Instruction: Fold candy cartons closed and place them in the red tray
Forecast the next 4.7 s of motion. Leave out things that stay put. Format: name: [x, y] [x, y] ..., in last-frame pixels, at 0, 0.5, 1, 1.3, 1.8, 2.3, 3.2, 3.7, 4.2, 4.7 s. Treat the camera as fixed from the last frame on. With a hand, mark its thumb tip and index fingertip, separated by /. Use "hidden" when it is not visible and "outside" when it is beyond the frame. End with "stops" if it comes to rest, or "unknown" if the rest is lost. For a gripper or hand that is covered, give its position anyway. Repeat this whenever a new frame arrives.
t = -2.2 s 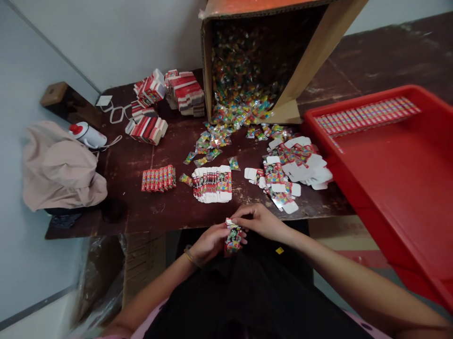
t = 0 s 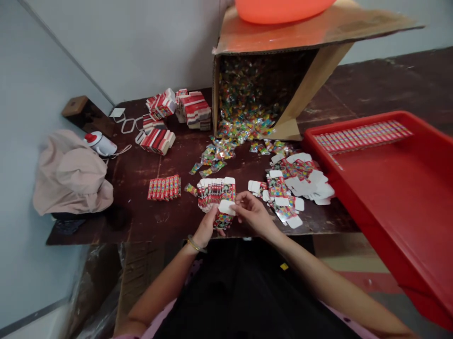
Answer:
red printed candy carton: [224, 218] [219, 222] [214, 224] [187, 199] [182, 185] stops
red printed candy carton: [229, 190] [229, 190] [229, 190] [229, 190] [229, 190] [232, 197] [245, 214] [240, 223] [241, 227] [244, 236]
left hand: [216, 206]/[228, 208] [224, 216]/[231, 216] [218, 217]/[222, 211] [181, 195]/[177, 184] [173, 187]/[171, 176] [200, 200]/[199, 190] [234, 210]/[229, 191] [256, 227]/[251, 222] [253, 228]/[251, 226] [246, 230]/[237, 213]
right hand: [232, 205]/[234, 203] [227, 218]/[217, 216] [219, 218]/[211, 206] [182, 185]/[184, 182] [192, 195]/[191, 193] [230, 189]/[228, 177] [247, 201]/[247, 197] [241, 220]/[242, 217] [248, 215]/[246, 207] [248, 229]/[247, 219]

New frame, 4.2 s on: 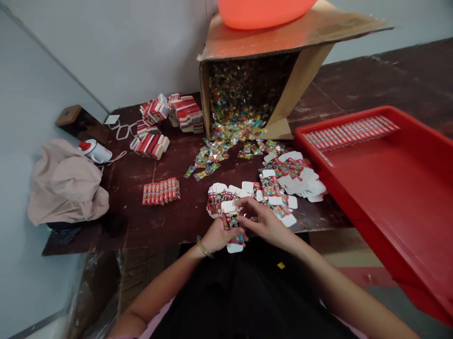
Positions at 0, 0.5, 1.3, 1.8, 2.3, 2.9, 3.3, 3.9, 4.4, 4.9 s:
red printed candy carton: [233, 228] [237, 237] [234, 259] [234, 264] [231, 223] [232, 207] [232, 215] [226, 215] [218, 224] [201, 216]
left hand: [245, 228]/[244, 227] [239, 230]/[231, 214] [235, 243]/[232, 223] [235, 256]/[236, 231] [234, 233]/[238, 225] [238, 211]/[238, 203] [240, 215]/[240, 211] [232, 209]/[237, 211] [224, 221]/[227, 217] [206, 219]/[210, 213]
right hand: [239, 216]/[237, 208] [240, 229]/[240, 219] [233, 239]/[231, 248] [238, 256]/[225, 250] [234, 185]/[228, 184] [240, 187]/[241, 184] [237, 202]/[232, 204] [232, 212]/[228, 214] [225, 217]/[215, 209] [202, 211]/[198, 210]

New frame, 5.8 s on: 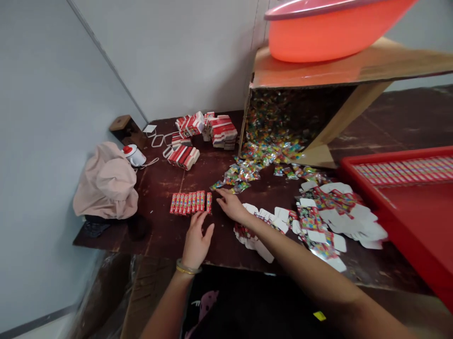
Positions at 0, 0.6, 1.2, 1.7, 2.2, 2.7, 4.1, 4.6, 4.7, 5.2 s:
red printed candy carton: hidden [278, 229] [272, 233] [268, 258] [272, 266] [283, 292] [259, 264] [233, 241] [228, 239] [261, 249]
small clear candy packet: hidden hidden hidden hidden [233, 194] [233, 194] [233, 194] [230, 191] [235, 192] [272, 228]
left hand: [210, 224]/[208, 212] [266, 246]/[273, 240] [264, 243]/[265, 241] [281, 264]/[275, 258] [286, 267]/[278, 267] [280, 278]/[279, 267] [251, 254]/[246, 238] [240, 247]/[238, 235] [235, 243]/[233, 232] [269, 257]/[265, 242]
right hand: [219, 199]/[214, 191] [277, 260]/[268, 249] [272, 239]/[268, 227] [273, 253]/[268, 243] [280, 256]/[273, 255] [293, 271]/[284, 273] [272, 269]/[261, 257] [231, 193]/[226, 191] [236, 195]/[231, 194] [267, 226]/[270, 230]

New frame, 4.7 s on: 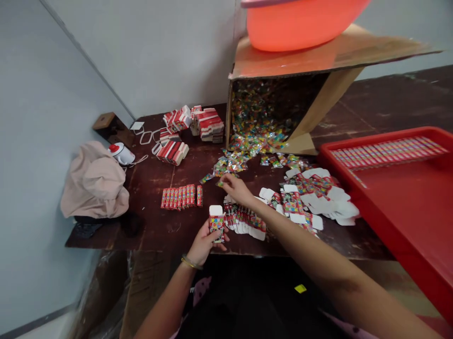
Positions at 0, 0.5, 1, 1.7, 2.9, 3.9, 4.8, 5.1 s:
red printed candy carton: [217, 227] [245, 233] [245, 236] [246, 238] [202, 196] stops
red printed candy carton: [258, 224] [258, 224] [258, 224] [258, 224] [261, 215] [265, 250] [271, 278] [260, 282]
small clear candy packet: [222, 183] [254, 213] hidden hidden hidden hidden hidden hidden
left hand: [222, 230]/[222, 220] [253, 240]/[250, 227] [243, 222]/[253, 228] [250, 240]/[254, 231] [241, 234]/[245, 232] [270, 256]/[269, 254] [263, 261]/[263, 253] [246, 264]/[248, 241]
right hand: [223, 186]/[218, 185] [250, 212]/[253, 215] [258, 227]/[254, 224] [251, 225]/[243, 224] [261, 239]/[255, 224] [262, 243]/[264, 248] [269, 265]/[263, 258] [253, 248]/[250, 270]

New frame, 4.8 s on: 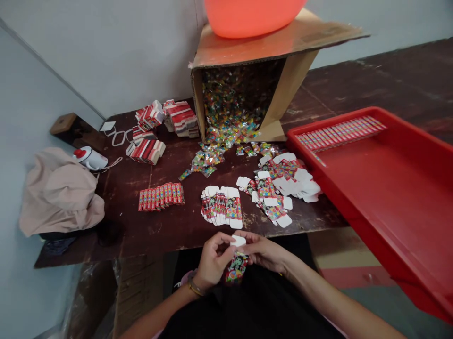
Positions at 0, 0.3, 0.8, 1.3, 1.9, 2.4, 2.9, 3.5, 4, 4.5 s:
red printed candy carton: [236, 263] [225, 268] [223, 273] [204, 222] [208, 212] [208, 220] [212, 226] [199, 237] [191, 218] [185, 192]
left hand: [236, 247]/[237, 240] [221, 253]/[225, 230] [225, 258]/[227, 239] [214, 232]/[215, 225] [217, 221]/[214, 212] [198, 208]/[216, 213] [213, 226]/[220, 223] [201, 235]/[208, 230] [197, 219]/[197, 207] [189, 225]/[189, 213]
right hand: [240, 250]/[237, 244] [224, 237]/[223, 257] [225, 268]/[213, 254] [206, 187]/[206, 187] [205, 203]/[203, 200] [216, 207]/[214, 203] [211, 226]/[205, 225] [206, 228]/[195, 221] [189, 214]/[184, 209] [192, 184]/[190, 179]

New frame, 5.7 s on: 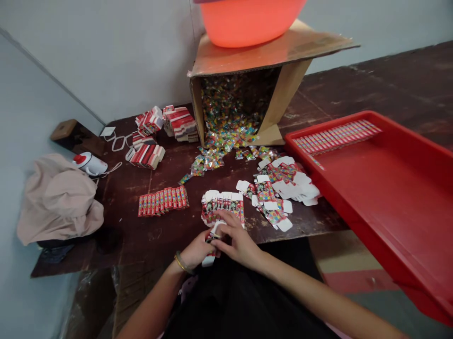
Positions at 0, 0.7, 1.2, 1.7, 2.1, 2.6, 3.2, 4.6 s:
red printed candy carton: [213, 242] [230, 250] [236, 265] [223, 269] [218, 272] [218, 275] [210, 229] [215, 226]
left hand: [225, 245]/[222, 241] [228, 238]/[219, 219] [236, 251]/[235, 250] [223, 260]/[224, 241] [218, 252]/[233, 257] [220, 263]/[228, 260] [216, 234]/[219, 225] [209, 211]/[226, 218]
right hand: [214, 239]/[217, 238] [237, 235]/[233, 223] [247, 248]/[248, 251] [226, 260]/[224, 258] [218, 253]/[220, 258] [222, 259]/[213, 257] [204, 192]/[198, 185] [225, 218]/[223, 216]

